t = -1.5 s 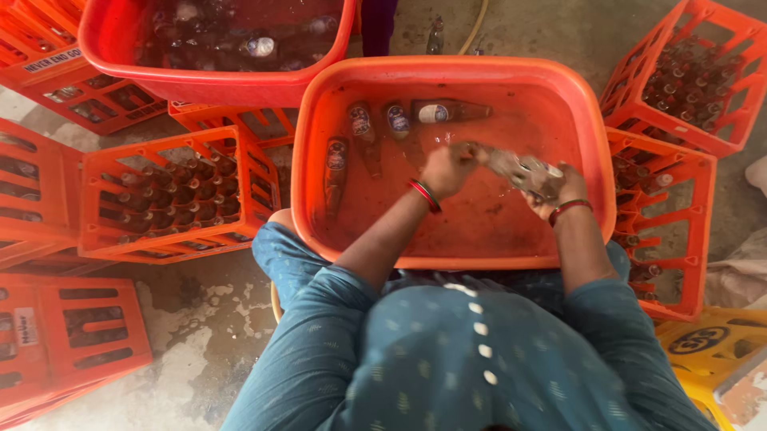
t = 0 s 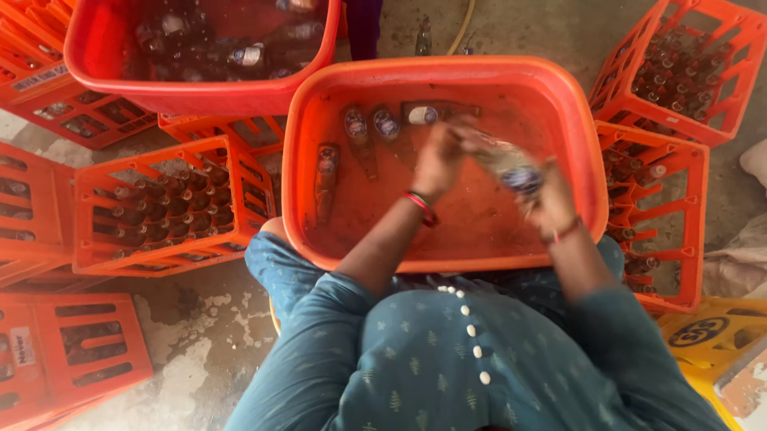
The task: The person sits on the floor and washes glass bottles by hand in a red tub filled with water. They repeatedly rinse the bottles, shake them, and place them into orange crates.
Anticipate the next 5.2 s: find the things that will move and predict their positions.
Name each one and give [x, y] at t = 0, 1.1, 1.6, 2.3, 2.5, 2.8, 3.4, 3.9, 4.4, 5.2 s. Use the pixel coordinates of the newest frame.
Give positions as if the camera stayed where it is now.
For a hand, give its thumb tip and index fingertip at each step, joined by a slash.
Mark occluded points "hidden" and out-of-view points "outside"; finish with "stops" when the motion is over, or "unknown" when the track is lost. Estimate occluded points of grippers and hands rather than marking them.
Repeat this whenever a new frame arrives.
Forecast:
clear glass bottle with blue label and pinkish rim: [503, 162] [519, 149] [527, 144] [522, 138] [511, 149] [512, 146] [518, 142] [517, 140] [514, 140] [500, 142]
left hand: [440, 123]/[459, 120] [460, 131]/[457, 130] [447, 140]/[446, 138] [446, 140]/[447, 139] [457, 133]/[452, 122] [445, 138]/[439, 135] [444, 148]/[438, 146] [445, 150]/[439, 146] [443, 151]/[439, 147] [430, 144]/[437, 145]
right hand: [558, 152]/[510, 155] [577, 152]/[574, 138] [580, 158]/[587, 121] [577, 148]/[581, 109] [565, 158]/[560, 135] [562, 155]/[569, 134] [564, 147]/[575, 122] [563, 146]/[572, 125] [559, 146]/[565, 125] [538, 151]/[540, 126]

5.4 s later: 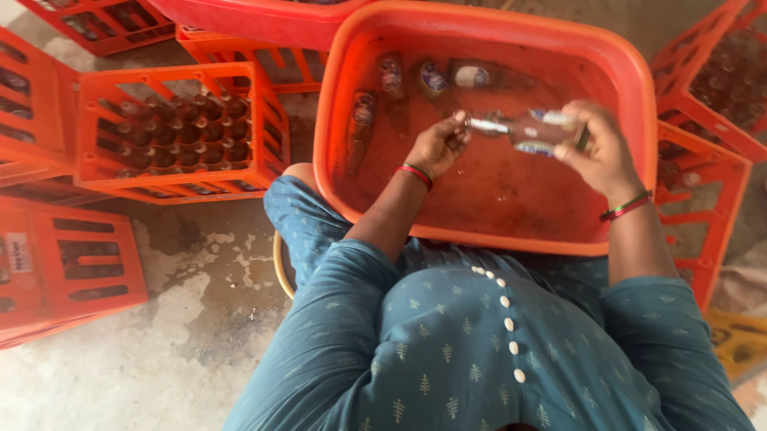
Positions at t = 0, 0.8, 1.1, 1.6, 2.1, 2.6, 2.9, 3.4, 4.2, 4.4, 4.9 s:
clear glass bottle with blue label and pinkish rim: [527, 129] [493, 156] [493, 159] [521, 152] [523, 152] [528, 129] [528, 124] [536, 120] [535, 127] [505, 140] [498, 129]
left hand: [459, 115]/[464, 116] [450, 144]/[450, 149] [450, 142]/[449, 145] [454, 128]/[451, 138] [459, 127]/[465, 128] [456, 135]/[465, 127] [458, 139]/[465, 133] [456, 139]/[466, 135] [452, 127]/[460, 130] [487, 129]/[494, 121] [506, 149]/[496, 116]
right hand: [558, 149]/[567, 112] [518, 186]/[519, 149] [515, 187]/[515, 149] [553, 170]/[556, 124] [568, 167]/[571, 108] [566, 144]/[566, 77] [564, 141]/[567, 72] [563, 141]/[567, 68] [561, 138]/[571, 91] [557, 133]/[529, 140] [511, 143]/[524, 99]

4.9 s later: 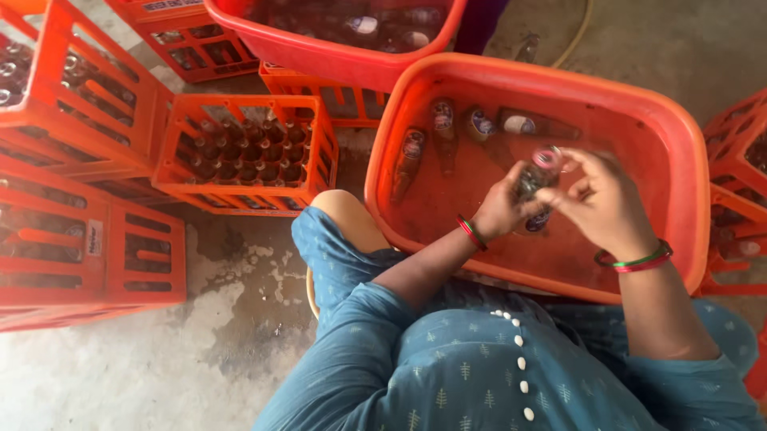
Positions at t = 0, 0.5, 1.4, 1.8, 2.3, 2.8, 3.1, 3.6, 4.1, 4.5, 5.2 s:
clear glass bottle with blue label and pinkish rim: [538, 186] [737, 194] [760, 294] [733, 312] [720, 297] stops
clear glass bottle with blue label and orange rim: [489, 134] [489, 134] [489, 134] [489, 134] [489, 134] [511, 166] [544, 193] [552, 215] [564, 212] stops
left hand: [545, 209]/[537, 178] [498, 222]/[476, 172] [401, 222]/[403, 212] [406, 226]/[406, 213] [466, 200]/[481, 185] [492, 170]/[497, 157] [520, 154]/[505, 136] [481, 180]/[484, 190] [490, 188]/[481, 196] [498, 188]/[495, 203] [486, 189]/[490, 204]
right hand: [550, 202]/[565, 165] [729, 207]/[752, 196] [763, 303]/outside [722, 295]/[738, 301] [729, 306]/[724, 304] [661, 251]/[665, 234] [552, 219]/[556, 208] [563, 232]/[582, 211] [583, 222]/[596, 208] [613, 211]/[600, 219] [598, 216]/[605, 206]

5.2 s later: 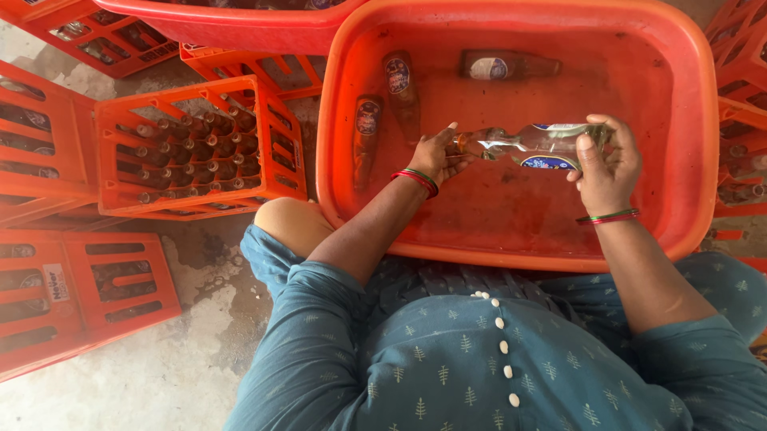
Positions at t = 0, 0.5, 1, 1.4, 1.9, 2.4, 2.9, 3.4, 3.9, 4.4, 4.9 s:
clear glass bottle with blue label and orange rim: [531, 145] [533, 145] [537, 146] [549, 145] [543, 139] [537, 145] [530, 143] [524, 144] [527, 144] [517, 136] [532, 136]
left hand: [452, 123]/[461, 138] [455, 125]/[464, 139] [454, 126]/[463, 139] [494, 133]/[494, 125] [470, 127]/[469, 135] [464, 133]/[470, 127] [475, 121]/[480, 121] [471, 123]/[475, 122] [475, 124]/[483, 130] [448, 102]/[458, 104] [454, 130]/[465, 124]
right hand: [582, 136]/[591, 119] [579, 138]/[591, 118] [582, 141]/[592, 119] [610, 131]/[586, 134] [600, 121]/[571, 134] [604, 123]/[577, 137] [613, 120]/[588, 130] [620, 121]/[593, 131] [619, 123]/[596, 133] [591, 129]/[582, 133] [592, 131]/[600, 119]

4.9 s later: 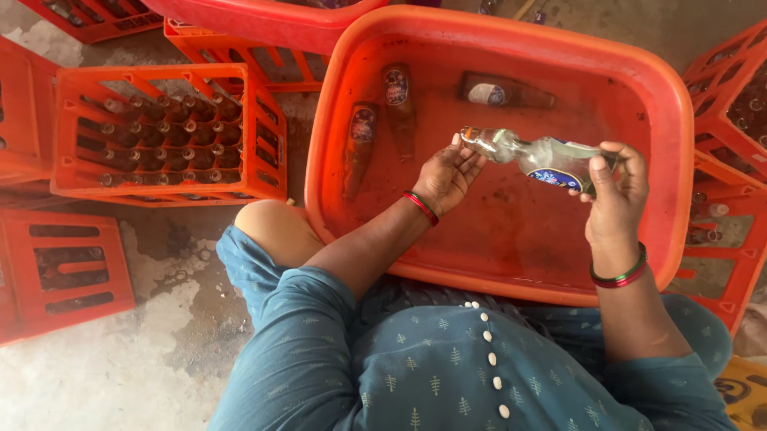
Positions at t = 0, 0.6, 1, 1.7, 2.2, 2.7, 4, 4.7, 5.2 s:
clear glass bottle with blue label and orange rim: [536, 157] [541, 160] [542, 160] [543, 162] [545, 164] [546, 165] [552, 170] [516, 166] [516, 166]
left hand: [458, 142]/[469, 138] [460, 141]/[475, 146] [461, 143]/[470, 153] [463, 143]/[466, 162] [466, 148]/[469, 162] [468, 153]/[472, 164] [474, 168]/[484, 160] [455, 163]/[462, 159] [452, 159]/[464, 160]
right hand: [597, 159]/[605, 148] [602, 160]/[613, 149] [601, 162]/[614, 150] [603, 162]/[613, 152] [607, 162]/[617, 151] [606, 163]/[618, 151] [600, 170]/[619, 155] [569, 160]/[569, 148] [564, 164]/[562, 154]

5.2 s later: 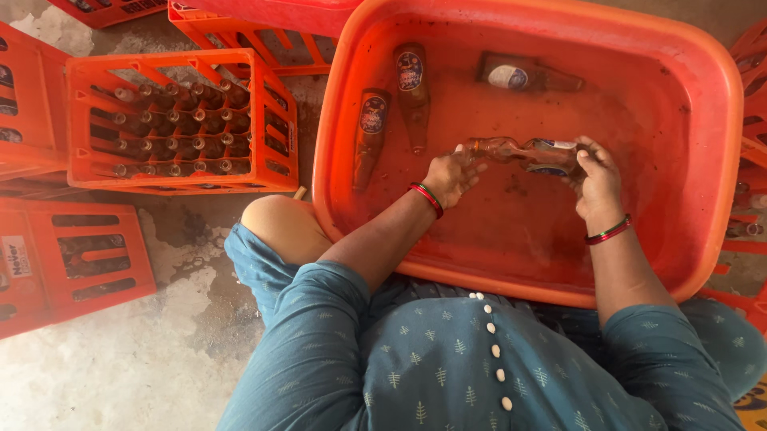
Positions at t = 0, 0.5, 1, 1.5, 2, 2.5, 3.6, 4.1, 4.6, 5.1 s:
clear glass bottle with blue label and orange rim: [530, 154] [536, 145] [587, 129] [606, 128] [626, 129] [532, 107] [689, 168] [749, 211] [705, 206] hidden
left hand: [461, 147]/[475, 148] [465, 146]/[477, 149] [486, 141]/[493, 150] [493, 142]/[510, 142] [504, 137]/[522, 134] [539, 161]/[516, 79] [570, 156]/[590, 99] [366, 160]/[364, 146] [378, 159]/[363, 148] [376, 129]/[365, 124]
right hand: [582, 152]/[580, 141] [600, 130]/[601, 117] [666, 116]/[672, 91] [688, 122]/[697, 87] [758, 131]/[738, 101] [567, 140]/[528, 145] outside [766, 216]/outside [699, 198]/[714, 196] unknown

